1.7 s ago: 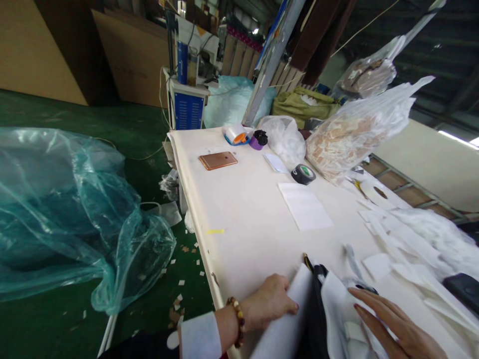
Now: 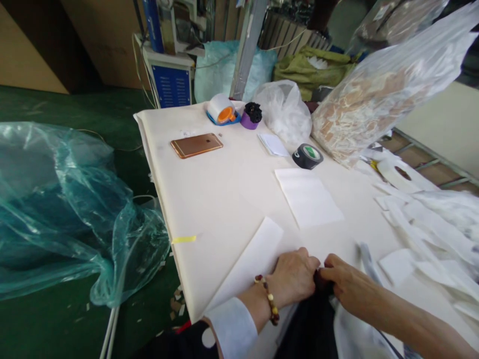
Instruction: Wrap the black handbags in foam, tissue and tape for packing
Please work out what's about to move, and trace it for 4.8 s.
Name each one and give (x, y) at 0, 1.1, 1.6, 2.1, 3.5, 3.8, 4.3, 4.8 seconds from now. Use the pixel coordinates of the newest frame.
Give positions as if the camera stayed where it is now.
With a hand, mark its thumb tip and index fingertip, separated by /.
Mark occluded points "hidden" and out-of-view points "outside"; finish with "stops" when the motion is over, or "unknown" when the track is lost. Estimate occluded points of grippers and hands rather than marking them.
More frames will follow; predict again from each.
white foam strip: (244, 269) (244, 269) (244, 269) (244, 269) (244, 269) (219, 283) (223, 297) (286, 333)
black handbag: (313, 324) (325, 326) (329, 329) (327, 336) (320, 340) (317, 342) (317, 341) (328, 347)
left hand: (311, 277)/(314, 274) (324, 285)/(324, 282) (325, 299)/(328, 298) (326, 293)/(333, 300) (300, 277)/(309, 264) (247, 269)/(236, 246) (217, 312)/(216, 294) (291, 336)/(280, 331)
right hand: (339, 284)/(323, 295) (344, 288)/(342, 298) (343, 287)/(342, 299) (343, 288)/(341, 299) stops

